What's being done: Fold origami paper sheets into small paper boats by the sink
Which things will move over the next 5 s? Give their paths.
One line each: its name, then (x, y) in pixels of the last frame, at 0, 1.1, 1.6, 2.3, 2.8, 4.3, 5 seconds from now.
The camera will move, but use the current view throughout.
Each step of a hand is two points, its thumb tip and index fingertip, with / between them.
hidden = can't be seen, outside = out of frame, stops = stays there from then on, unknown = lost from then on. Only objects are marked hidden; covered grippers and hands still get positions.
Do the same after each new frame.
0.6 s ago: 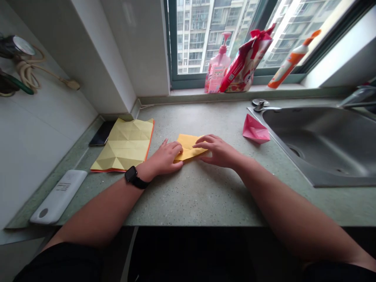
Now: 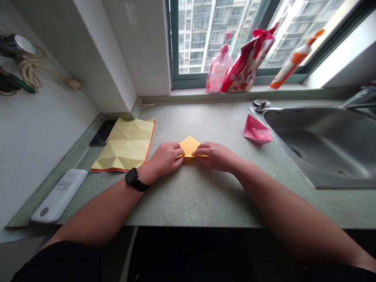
left hand: (182, 158)/(183, 159) (183, 153)/(186, 156) (186, 158)/(191, 160) (186, 159)/(191, 160) (188, 162)/(193, 159) (180, 150)/(181, 147) (183, 158)/(187, 154)
right hand: (198, 158)/(192, 159) (198, 151)/(194, 148) (193, 153)/(193, 152) (212, 155)/(204, 140) (203, 144)/(198, 146) (195, 156)/(191, 157) (193, 157)/(190, 152)

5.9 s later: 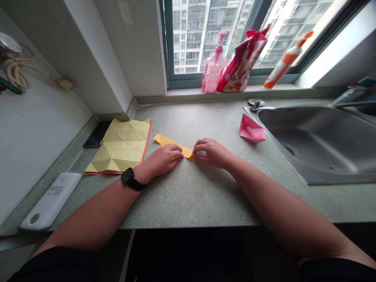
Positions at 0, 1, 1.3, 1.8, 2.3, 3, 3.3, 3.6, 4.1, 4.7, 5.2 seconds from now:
golden yellow folded origami paper: (177, 148) (177, 146) (177, 146) (177, 146) (178, 147) (186, 149) (189, 147) stops
left hand: (181, 158)/(184, 160) (184, 166)/(190, 163) (184, 165)/(190, 162) (185, 167)/(189, 162) (186, 166)/(184, 165) (180, 160)/(180, 154) (183, 163)/(185, 154) (184, 167)/(186, 160) (182, 160)/(187, 158) stops
right hand: (194, 156)/(192, 158) (189, 154)/(187, 142) (193, 155)/(190, 139) (198, 148)/(195, 138) (193, 153)/(192, 142) (195, 147)/(188, 143) (190, 158)/(186, 155) (190, 158)/(188, 154) (191, 157)/(187, 157) (189, 162)/(184, 163) (190, 161)/(189, 162)

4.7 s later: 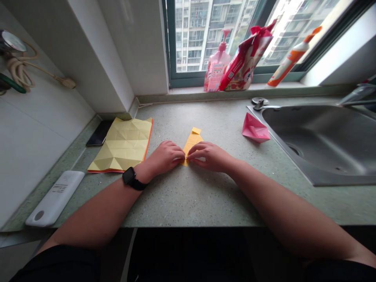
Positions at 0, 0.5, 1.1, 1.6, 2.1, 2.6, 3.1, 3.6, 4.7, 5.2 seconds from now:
golden yellow folded origami paper: (192, 144) (191, 145) (192, 145) (191, 146) (191, 147) (190, 146) (189, 147) (184, 130) (189, 152) (181, 148)
left hand: (183, 160)/(184, 163) (181, 161)/(183, 163) (183, 164)/(185, 164) (180, 162)/(175, 167) (183, 160)/(181, 163) (177, 154)/(175, 148) (177, 152)/(176, 152) (171, 139)/(172, 139) (184, 159)/(188, 157) (179, 155)/(181, 155)
right hand: (191, 161)/(186, 163) (192, 160)/(191, 161) (191, 161)/(189, 162) (191, 160)/(189, 162) (196, 150)/(191, 147) (197, 152)/(195, 152) (196, 155)/(194, 157) (199, 146)/(193, 143) (204, 156)/(190, 160) (193, 162)/(188, 158)

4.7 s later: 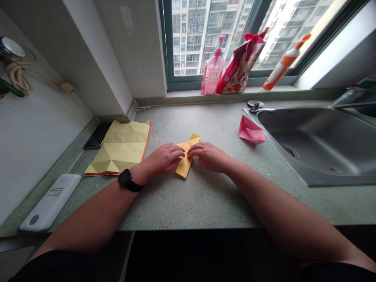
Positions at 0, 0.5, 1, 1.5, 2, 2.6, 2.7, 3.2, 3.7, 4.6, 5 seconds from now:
golden yellow folded origami paper: (186, 154) (179, 151) (174, 149) (175, 149) (174, 149) (173, 148) (173, 148) (175, 149) (175, 148) (175, 149) (182, 154)
left hand: (181, 161)/(186, 159) (176, 157)/(179, 157) (180, 160)/(186, 162) (180, 161)/(186, 163) (178, 161)/(189, 161) (180, 162)/(190, 164) (180, 162)/(189, 164) (180, 161)/(188, 164) (181, 162)/(188, 165) (183, 165)/(183, 167) (174, 153)/(170, 152)
right hand: (201, 158)/(187, 162) (190, 164)/(186, 160) (192, 159)/(188, 161) (192, 159)/(190, 161) (191, 154)/(191, 156) (188, 157)/(186, 152) (187, 157)/(185, 151) (194, 156)/(192, 144) (194, 152)/(193, 143) (192, 156)/(190, 146) (201, 151)/(198, 137)

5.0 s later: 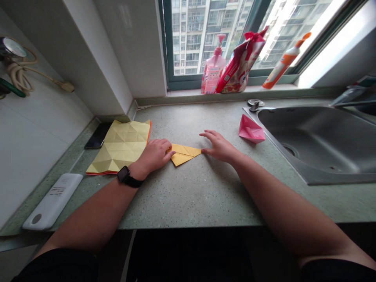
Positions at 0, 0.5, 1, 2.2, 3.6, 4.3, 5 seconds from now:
golden yellow folded origami paper: (182, 154) (186, 155) (191, 147) (191, 145) (193, 147) (189, 146) (189, 141)
left hand: (174, 152)/(171, 151) (181, 162)/(184, 154) (180, 158)/(186, 155) (179, 162)/(185, 164) (181, 163)/(180, 167) (177, 156)/(176, 151) (176, 151)/(175, 152)
right hand: (202, 150)/(198, 137) (190, 156)/(186, 157) (192, 159)/(186, 156) (193, 159)/(185, 164) (205, 140)/(201, 138) (195, 150)/(197, 146) (197, 144)/(198, 139)

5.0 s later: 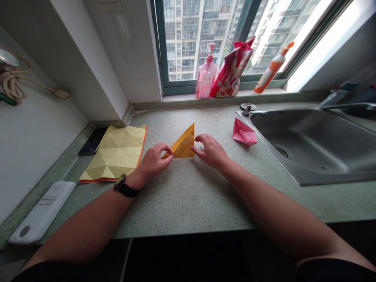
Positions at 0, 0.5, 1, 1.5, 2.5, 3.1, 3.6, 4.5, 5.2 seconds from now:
golden yellow folded origami paper: (184, 145) (193, 144) (184, 150) (182, 150) (181, 151) (184, 152) (180, 155) (182, 160) (182, 161)
left hand: (171, 155)/(170, 156) (177, 160)/(177, 162) (186, 168)/(179, 152) (181, 162)/(179, 149) (176, 156)/(178, 139) (174, 154)/(176, 137) (172, 157)/(178, 148) (177, 159)/(176, 162) (180, 166)/(182, 151)
right hand: (192, 148)/(193, 143) (183, 148)/(186, 146) (182, 152)/(180, 150) (180, 159)/(182, 153) (182, 155)/(187, 151) (188, 151)/(187, 147) (188, 156)/(182, 149) (187, 158)/(187, 161) (184, 168)/(178, 155)

